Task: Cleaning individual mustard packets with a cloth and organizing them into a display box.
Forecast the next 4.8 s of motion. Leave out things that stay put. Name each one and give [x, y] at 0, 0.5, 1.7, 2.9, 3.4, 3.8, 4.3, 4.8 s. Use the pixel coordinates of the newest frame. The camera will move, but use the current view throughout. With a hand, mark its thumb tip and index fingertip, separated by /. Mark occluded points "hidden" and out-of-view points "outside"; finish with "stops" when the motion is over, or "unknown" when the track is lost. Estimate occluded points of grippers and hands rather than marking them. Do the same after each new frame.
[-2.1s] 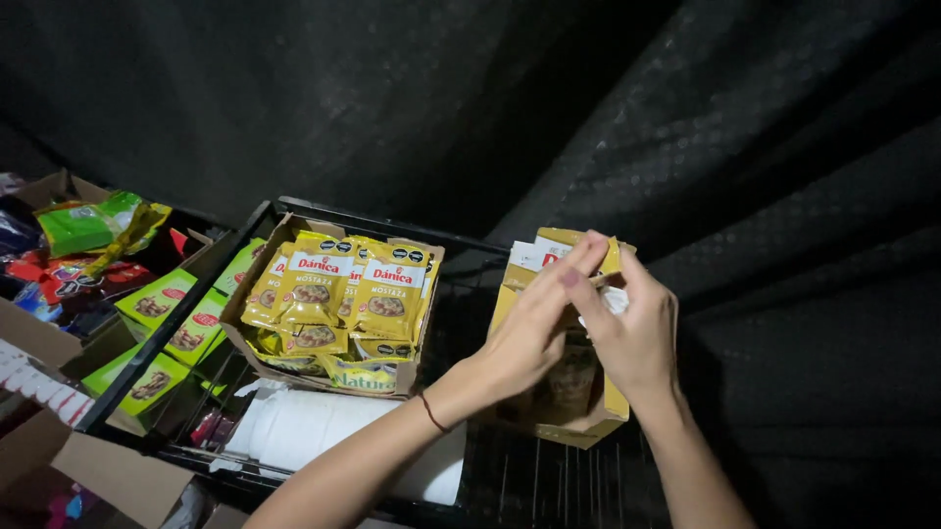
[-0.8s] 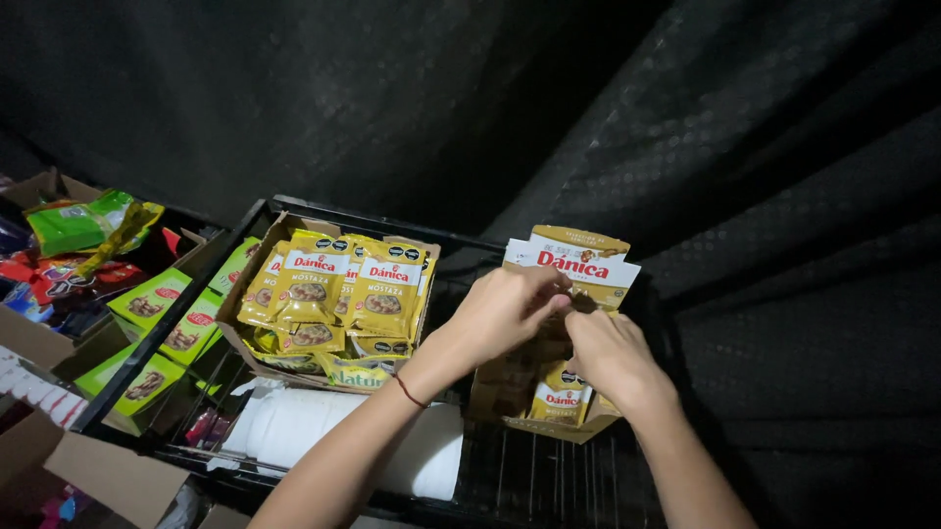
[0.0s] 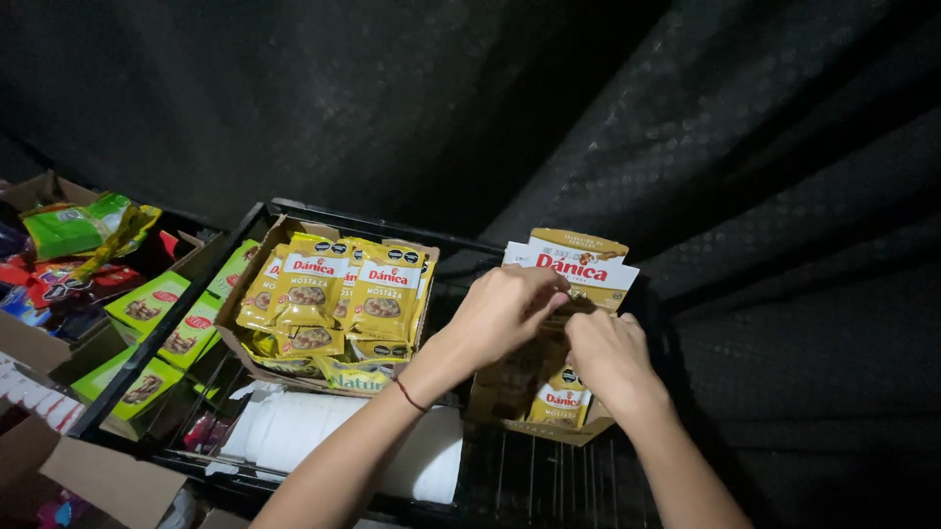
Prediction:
white cleaning cloth: hidden [556, 317] [545, 295] [572, 278] [490, 290] [487, 287] [498, 283] [506, 272]
yellow Dánica mustard packet: [385, 292] [385, 292] [501, 246] [525, 304] [497, 264] [506, 263] [497, 283] [499, 290]
left hand: [566, 297]/[560, 286] [453, 245]/[451, 243] [499, 233]/[499, 231] [503, 273]/[535, 274] [454, 251]/[530, 247] [449, 254]/[510, 232] [451, 254]/[510, 228] [480, 257]/[511, 229]
right hand: [573, 356]/[579, 351] [519, 318]/[529, 291] [549, 292]/[547, 245] [557, 277]/[568, 263] [489, 327]/[487, 273] [510, 314]/[492, 267] [523, 309]/[498, 257] [534, 295]/[501, 256]

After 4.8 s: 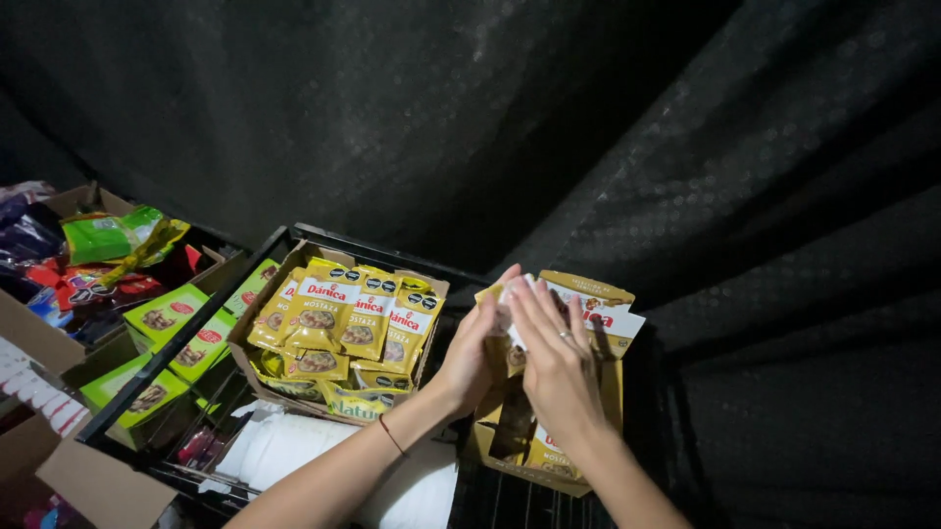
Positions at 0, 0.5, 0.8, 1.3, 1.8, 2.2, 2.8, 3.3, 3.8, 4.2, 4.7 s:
white cleaning cloth: [513, 309] [545, 299] [496, 334] [509, 319] [516, 320] [492, 349] [554, 315] [574, 319] [529, 331] [495, 347] [485, 359]
yellow Dánica mustard packet: [504, 326] [510, 322] [504, 306] [502, 319] [503, 321] [502, 309] [506, 318] [521, 310] [507, 299] [497, 289] [491, 285]
left hand: [488, 293]/[520, 267] [480, 289]/[515, 270] [476, 289]/[514, 273] [474, 290]/[522, 285] [474, 289]/[519, 285] [462, 283]/[505, 267] [462, 284]/[505, 261] [504, 305]/[531, 294] [496, 302]/[523, 292] [479, 290]/[507, 285] [469, 286]/[499, 279]
right hand: [540, 334]/[509, 293] [572, 331]/[556, 281] [522, 350]/[492, 307] [532, 343]/[509, 298] [538, 341]/[514, 297] [502, 360]/[481, 328] [568, 327]/[554, 295] [541, 323]/[543, 298] [530, 337]/[523, 297] [509, 359]/[491, 313] [512, 363]/[480, 328]

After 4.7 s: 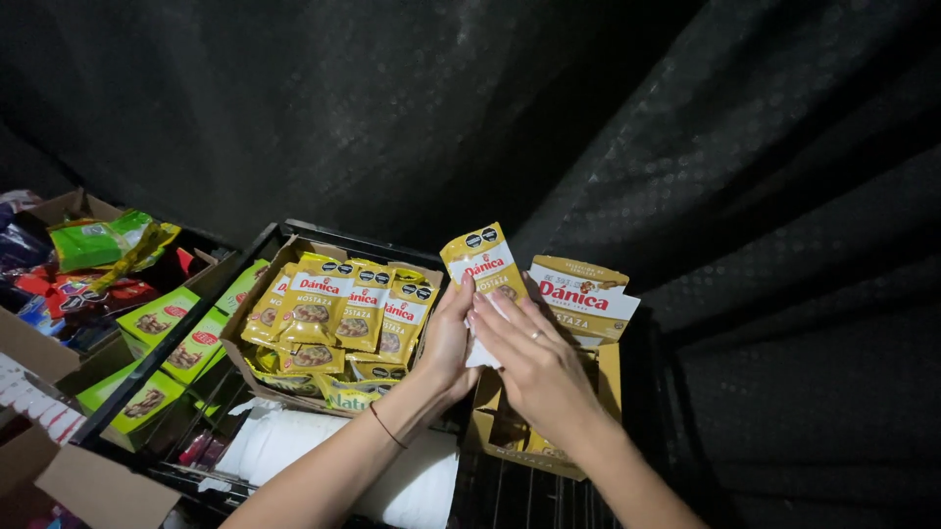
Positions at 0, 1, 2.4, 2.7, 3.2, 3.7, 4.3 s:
white cleaning cloth: [482, 347] [528, 308] [494, 337] [505, 343] [528, 306] [581, 306] [551, 303]
yellow Dánica mustard packet: [485, 273] [487, 283] [477, 268] [475, 262] [509, 272] [525, 298] [519, 323]
left hand: [463, 275]/[493, 267] [503, 295]/[509, 284] [481, 284]/[491, 275] [482, 283]/[493, 269] [486, 289]/[538, 278] [526, 311]/[525, 283] [517, 304]/[532, 295]
right hand: [509, 350]/[475, 316] [553, 326]/[523, 281] [519, 351]/[492, 302] [522, 342]/[500, 305] [538, 316]/[538, 272] [559, 299]/[558, 279] [566, 321]/[543, 278]

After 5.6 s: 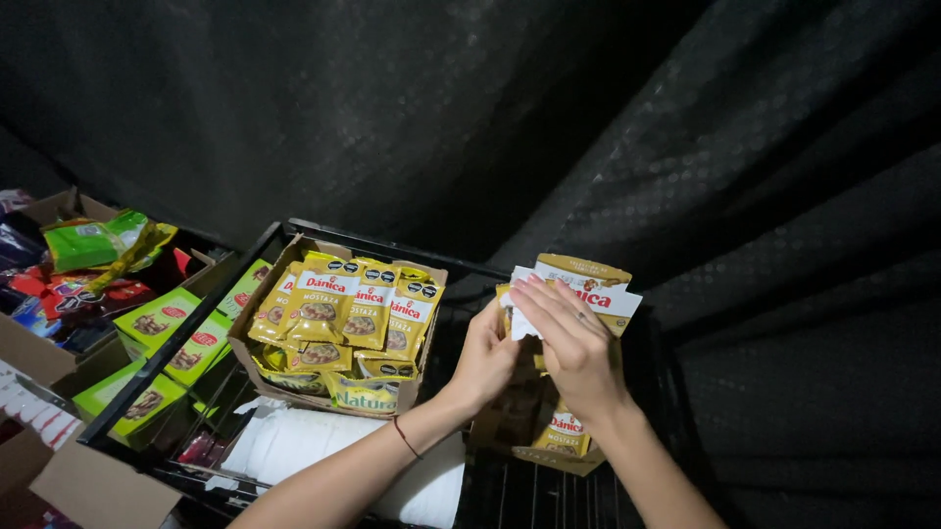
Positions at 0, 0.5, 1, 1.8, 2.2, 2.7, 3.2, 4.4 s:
white cleaning cloth: [525, 316] [560, 302] [523, 322] [495, 306] [495, 315] [500, 311] [504, 310] [497, 325]
yellow Dánica mustard packet: [516, 316] [523, 318] [493, 296] [523, 301] [525, 307] [504, 308] [503, 302] [485, 283]
left hand: [519, 338]/[535, 295] [519, 298]/[536, 293] [485, 274]/[505, 271] [460, 275]/[524, 268] [470, 272]/[532, 270] [474, 275]/[516, 277] [467, 270]/[509, 271] [469, 271]/[517, 260]
right hand: [554, 321]/[516, 289] [586, 308]/[557, 275] [541, 335]/[517, 296] [510, 338]/[489, 293] [514, 341]/[491, 301] [520, 333]/[498, 297] [527, 329]/[498, 300] [522, 340]/[489, 307]

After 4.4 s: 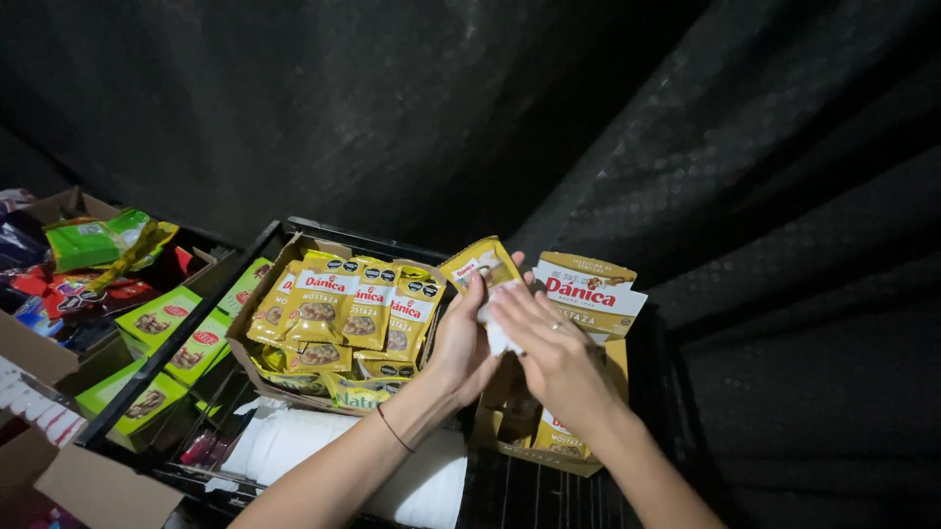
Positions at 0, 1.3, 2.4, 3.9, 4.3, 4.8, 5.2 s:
white cleaning cloth: [498, 325] [511, 349] [531, 335] [565, 368] [584, 358] [577, 356] [571, 355]
yellow Dánica mustard packet: [485, 282] [487, 291] [483, 284] [536, 418] [541, 409] [541, 416] [539, 422]
left hand: [470, 270]/[518, 258] [456, 267]/[512, 253] [452, 260]/[505, 244] [546, 399]/[550, 337] [524, 405]/[533, 369] [516, 413]/[513, 403] [516, 423]/[514, 405]
right hand: [524, 340]/[490, 306] [518, 357]/[501, 339] [541, 339]/[524, 321] [548, 379]/[543, 373] [562, 362]/[545, 354] [547, 385]/[547, 381] [556, 375]/[551, 372]

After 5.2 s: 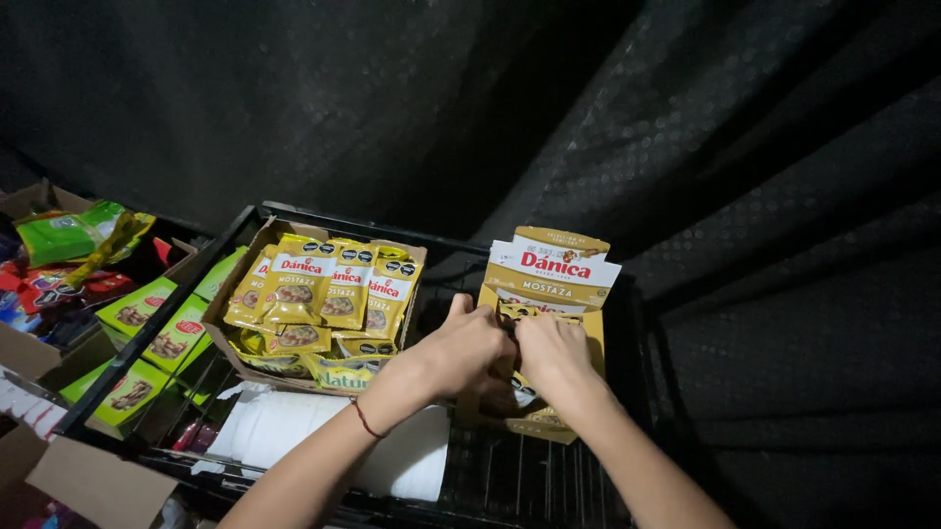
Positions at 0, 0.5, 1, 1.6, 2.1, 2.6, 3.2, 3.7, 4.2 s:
white cleaning cloth: [552, 329] [545, 327] [544, 333] [543, 317] [543, 303] [536, 297] [551, 278] [566, 282] [569, 283]
yellow Dánica mustard packet: [297, 278] [297, 278] [297, 278] [297, 278] [301, 269] [296, 263] [520, 245] [495, 264] [507, 273]
left hand: [500, 397]/[497, 380] [501, 365]/[502, 350] [480, 360]/[483, 342] [528, 372]/[514, 307] [316, 276]/[273, 253] [289, 259]/[261, 220] [534, 227]/[502, 177] [480, 233]/[516, 227] [466, 233]/[544, 242]
right hand: [539, 350]/[534, 347] [536, 337]/[539, 335] [528, 345]/[531, 340] [527, 358]/[534, 345] [511, 305]/[520, 288] [515, 295]/[523, 261] [534, 268]/[527, 259] [542, 270]/[536, 256] [546, 276]/[571, 243]

